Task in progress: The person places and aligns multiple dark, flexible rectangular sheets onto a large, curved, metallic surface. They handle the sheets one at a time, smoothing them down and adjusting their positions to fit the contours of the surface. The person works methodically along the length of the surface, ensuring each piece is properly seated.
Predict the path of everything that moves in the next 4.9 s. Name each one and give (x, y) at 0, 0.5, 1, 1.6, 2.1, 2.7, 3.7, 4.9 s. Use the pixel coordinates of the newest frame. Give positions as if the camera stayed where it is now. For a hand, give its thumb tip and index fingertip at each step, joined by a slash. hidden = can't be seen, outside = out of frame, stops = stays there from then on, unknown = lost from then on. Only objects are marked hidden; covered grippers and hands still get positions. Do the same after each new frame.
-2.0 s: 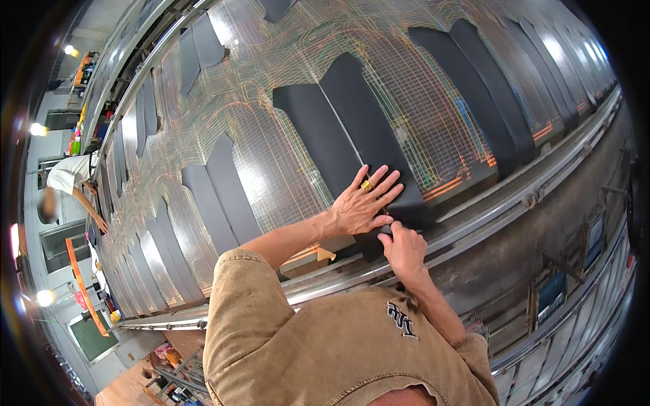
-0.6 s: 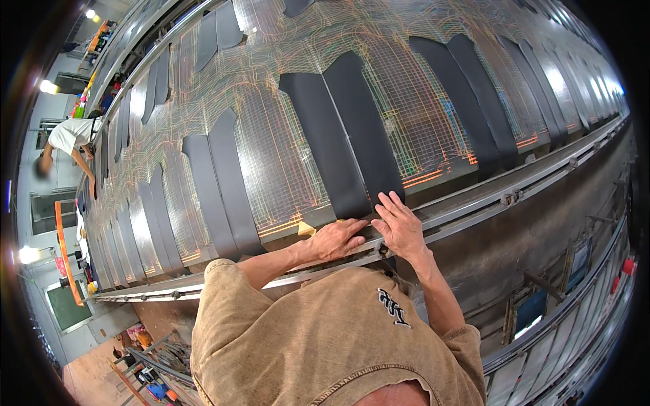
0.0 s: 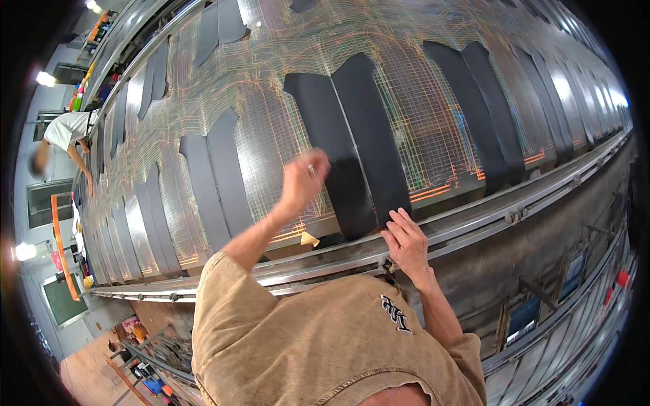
left hand: (323, 164)/(325, 154) (299, 81)/(288, 81) (289, 79)/(281, 85) (293, 79)/(286, 84) (295, 81)/(287, 88) (291, 81)/(285, 73) (344, 140)/(339, 110) (368, 223)/(381, 194)
right hand: (385, 232)/(391, 224) (349, 249)/(354, 207) (349, 248)/(353, 206) (352, 239)/(359, 206) (317, 123)/(324, 90) (311, 136)/(316, 104) (344, 121)/(352, 90) (363, 245)/(377, 209)

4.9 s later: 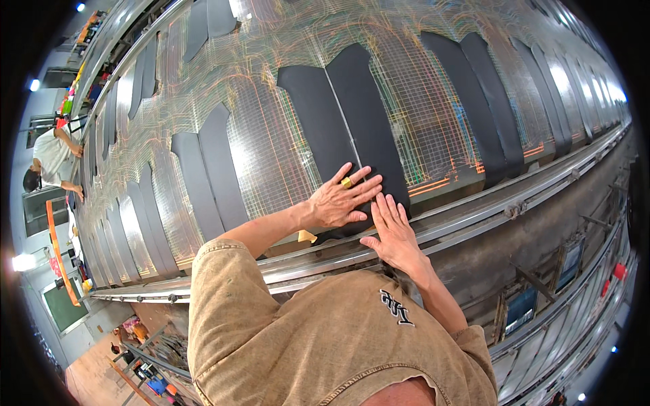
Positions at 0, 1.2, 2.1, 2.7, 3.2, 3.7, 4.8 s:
left hand: (366, 218)/(379, 188) (357, 221)/(382, 210) (382, 172)/(375, 139) (470, 155)/(467, 125) (469, 162)/(472, 132) (578, 176)/(588, 155) (607, 190)/(606, 185)
right hand: (362, 240)/(376, 203) (400, 220)/(410, 210) (394, 231)/(404, 222) (482, 285)/(485, 276) (501, 260)/(500, 254) (521, 256)/(516, 258) (570, 234)/(567, 235)

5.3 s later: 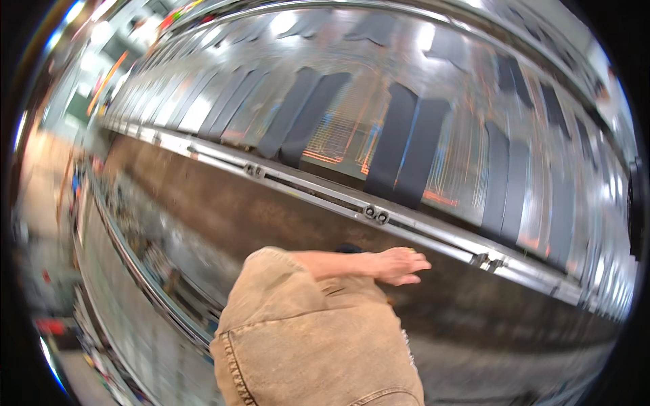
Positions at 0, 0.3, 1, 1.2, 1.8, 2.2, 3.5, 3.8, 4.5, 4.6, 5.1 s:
left hand: (418, 282)/(428, 267) (357, 266)/(351, 256) (384, 256)/(380, 245) (376, 268)/(374, 260) (382, 285)/(374, 284) (456, 317)/(449, 311) (568, 277)/(564, 276) (567, 273)/(561, 269) (566, 271)/(562, 271) (567, 270)/(563, 270) (571, 249)/(571, 251)
right hand: (389, 353)/(384, 354) (463, 329)/(459, 332) (415, 308)/(412, 313) (417, 304)/(415, 309) (427, 321)/(422, 327) (440, 344)/(435, 345) (558, 307)/(557, 306) (559, 303)/(557, 305) (561, 307)/(559, 306) (562, 308)/(560, 307) (584, 301)/(583, 303)

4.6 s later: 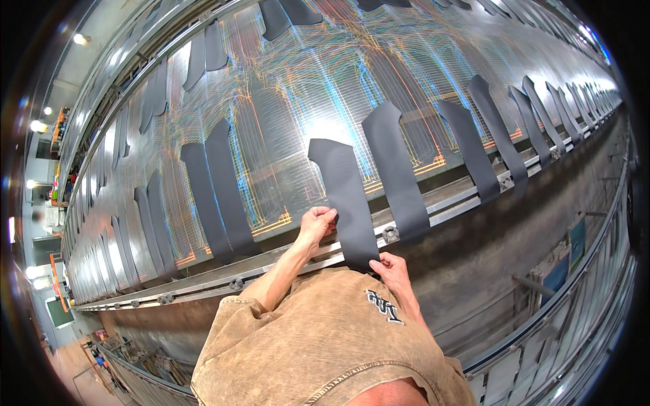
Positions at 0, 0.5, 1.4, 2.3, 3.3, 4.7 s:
dark gray flexible sheet: (348, 203) (347, 202) (327, 156) (331, 141) (333, 143) (331, 130)
left hand: (334, 209)/(332, 211) (331, 170)/(328, 175) (290, 112)/(286, 112) (304, 92)/(300, 92) (315, 90)/(310, 89) (308, 86)/(305, 86)
right hand: (370, 263)/(370, 261) (377, 258)/(380, 261) (373, 217)/(384, 222) (363, 207)/(367, 211) (369, 202)/(372, 212) (365, 204)/(369, 215)

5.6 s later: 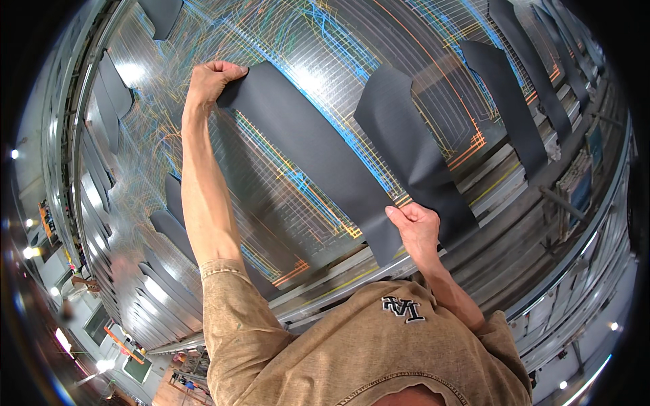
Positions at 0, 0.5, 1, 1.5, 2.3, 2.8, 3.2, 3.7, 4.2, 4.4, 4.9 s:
left hand: (245, 68)/(239, 71) (245, 68)/(238, 71) (245, 68)/(239, 70) (249, 70)/(244, 72) (251, 73)/(246, 74) (252, 73)/(245, 76) (256, 75)/(243, 74) (249, 72)/(245, 65) (248, 71)/(244, 63) (248, 71)/(245, 62) (355, 179)/(333, 128)

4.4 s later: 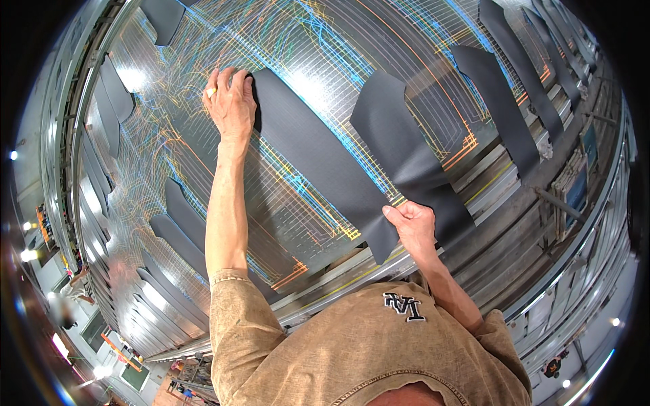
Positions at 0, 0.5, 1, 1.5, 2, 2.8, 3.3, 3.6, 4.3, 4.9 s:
dark gray flexible sheet: (407, 155) (407, 155) (407, 155) (407, 155) (405, 161) (421, 184) (415, 153) (366, 121) stops
left hand: (247, 78)/(245, 70) (351, 183)/(330, 134) (348, 181)/(341, 143) (283, 96)/(255, 73) (348, 139)/(327, 126) (364, 123)/(361, 121) (344, 90)/(334, 99) (292, 41)/(285, 44) (285, 50)/(278, 51) (285, 49)/(276, 50)
right hand: (386, 208)/(392, 221) (386, 208)/(395, 222) (388, 245)/(402, 218) (423, 250)/(435, 234) (446, 219)/(460, 197) (456, 227)/(467, 233) (464, 229)/(469, 234) (421, 186)/(420, 182) (420, 175)/(425, 180) (422, 179)/(430, 184)

